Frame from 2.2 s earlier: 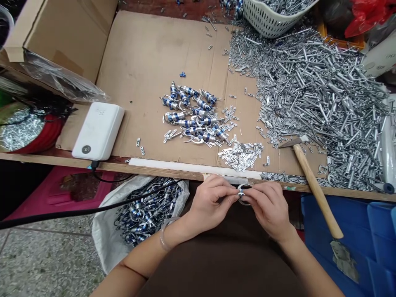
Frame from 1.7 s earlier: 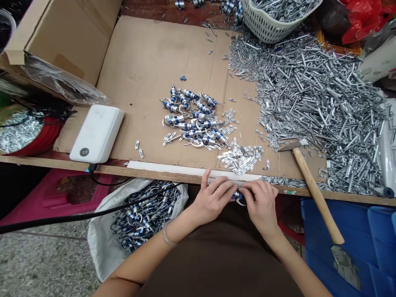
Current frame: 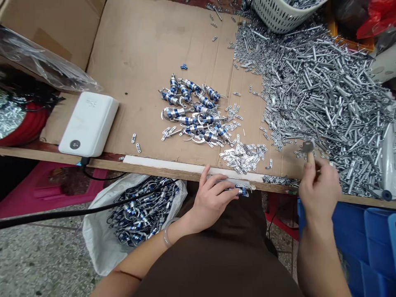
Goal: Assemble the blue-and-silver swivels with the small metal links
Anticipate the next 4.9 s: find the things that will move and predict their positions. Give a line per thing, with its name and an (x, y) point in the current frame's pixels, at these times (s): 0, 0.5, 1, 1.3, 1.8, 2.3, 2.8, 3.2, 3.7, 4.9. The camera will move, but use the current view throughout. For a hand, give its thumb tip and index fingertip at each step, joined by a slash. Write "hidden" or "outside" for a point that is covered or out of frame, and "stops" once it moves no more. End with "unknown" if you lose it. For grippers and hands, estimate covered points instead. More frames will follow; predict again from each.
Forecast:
wooden-handled hammer: (311, 176) (285, 219) (323, 190) (317, 185) stops
left hand: (236, 192)/(238, 192) (236, 192)/(238, 192) (236, 193)/(240, 193) (235, 194)/(240, 192) (234, 194)/(239, 189) (236, 195)/(237, 195) (237, 198)/(239, 199) (236, 194)/(238, 184) (237, 193)/(235, 190) (237, 193)/(234, 191)
right hand: (306, 165)/(305, 160) (260, 204)/(253, 184) (303, 160)/(311, 149) (254, 171)/(254, 168) (254, 177)/(253, 175) (252, 197)/(251, 192) (248, 197)/(244, 197) (244, 185)/(245, 186) (247, 177)/(244, 177) (262, 178)/(255, 167)

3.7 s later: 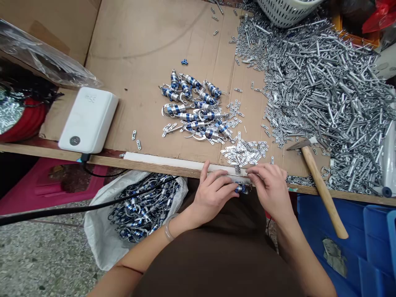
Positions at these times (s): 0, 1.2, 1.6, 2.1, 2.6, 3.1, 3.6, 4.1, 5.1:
wooden-handled hammer: (319, 182) (319, 182) (319, 182) (319, 182) (320, 182) (292, 220) (313, 183) (319, 181) (319, 181)
right hand: (249, 175)/(246, 174) (264, 175)/(257, 165) (249, 186)/(248, 182) (242, 182)/(242, 180) (300, 158)/(320, 154) (269, 205)/(263, 184) (302, 171)/(307, 158) (255, 164)/(255, 164) (248, 194)/(246, 192)

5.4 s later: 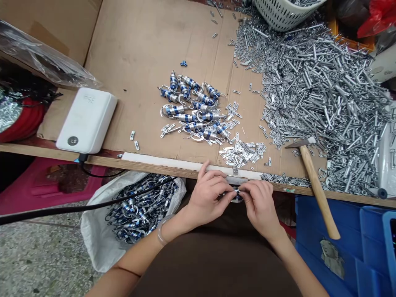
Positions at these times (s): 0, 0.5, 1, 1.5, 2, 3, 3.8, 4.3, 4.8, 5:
wooden-handled hammer: (315, 182) (315, 182) (315, 182) (315, 182) (314, 184) (286, 222) (324, 184) stops
blue-and-silver swivel: (238, 194) (239, 192) (238, 189) (239, 190) (239, 190) (240, 191) (229, 191) hidden hidden hidden
blue-and-silver swivel: hidden hidden hidden hidden hidden hidden hidden hidden (204, 131) (212, 145)
left hand: (235, 191)/(232, 195) (238, 196)/(239, 186) (236, 191)/(237, 183) (236, 192)/(235, 191) (237, 192)/(235, 190) (238, 192)/(236, 190) (222, 191)/(227, 189) (167, 205)/(168, 203) (215, 137)/(220, 132) (208, 143)/(219, 130)
right hand: (243, 192)/(241, 191) (246, 185)/(243, 188) (247, 159)/(246, 158) (238, 182)/(234, 185) (294, 155)/(308, 148) (253, 203)/(246, 182) (239, 172)/(240, 173) (262, 166)/(262, 163) (262, 169)/(261, 164) (267, 172)/(266, 166)

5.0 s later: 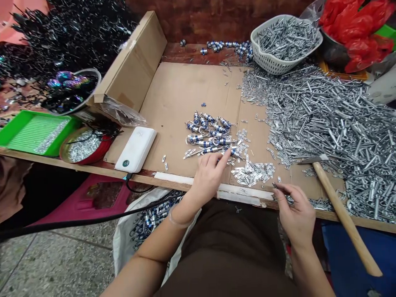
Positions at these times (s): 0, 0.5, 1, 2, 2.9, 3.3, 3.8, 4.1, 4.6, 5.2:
wooden-handled hammer: (338, 206) (338, 206) (338, 206) (338, 206) (338, 206) (338, 206) (303, 238) (298, 245) (330, 204) (323, 199)
blue-and-silver swivel: (226, 166) (249, 207) (255, 207) (249, 210) (251, 209) (252, 208) (252, 209) (252, 208) (250, 210) (242, 207)
left hand: (222, 164)/(231, 153) (244, 212)/(247, 208) (251, 211)/(256, 209) (246, 211)/(248, 204) (246, 211)/(247, 209) (247, 211)/(247, 209) (247, 210)/(247, 208) (248, 210)/(247, 208) (243, 212)/(248, 210) (239, 213)/(243, 203)
right hand: (276, 191)/(275, 185) (260, 213)/(254, 210) (263, 213)/(257, 212) (255, 203)/(253, 206) (254, 203)/(251, 205) (286, 181)/(285, 174) (282, 223)/(275, 202) (274, 227)/(266, 205) (315, 179)/(319, 167) (249, 206)/(248, 207)

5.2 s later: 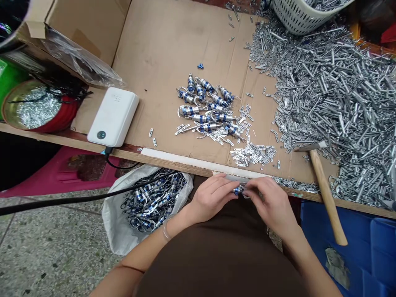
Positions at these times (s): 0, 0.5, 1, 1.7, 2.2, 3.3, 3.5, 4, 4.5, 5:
left hand: (236, 195)/(241, 186) (240, 194)/(241, 191) (242, 194)/(244, 195) (242, 196)/(246, 185) (242, 190)/(245, 184) (243, 191)/(242, 191) stops
right hand: (247, 189)/(246, 190) (251, 198)/(249, 192) (251, 194)/(249, 189) (249, 186)/(249, 187) (245, 165)/(243, 166) (247, 183)/(246, 186) (247, 181)/(245, 183) (262, 177)/(255, 173) (250, 183)/(250, 184) (250, 186)/(249, 187)

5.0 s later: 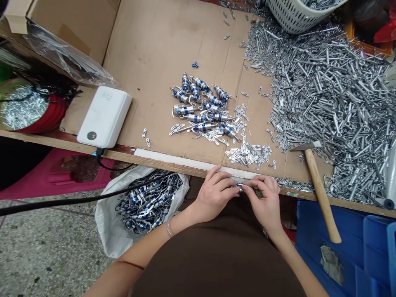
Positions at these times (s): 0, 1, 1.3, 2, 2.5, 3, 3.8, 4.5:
wooden-handled hammer: (318, 186) (291, 220) (287, 221) (323, 189) stops
right hand: (246, 187)/(245, 187) (266, 200)/(261, 184) (260, 204)/(254, 185) (259, 165)/(260, 161) (249, 194)/(245, 193) (253, 197)/(247, 192) (249, 183)/(249, 181) (253, 186)/(247, 180)

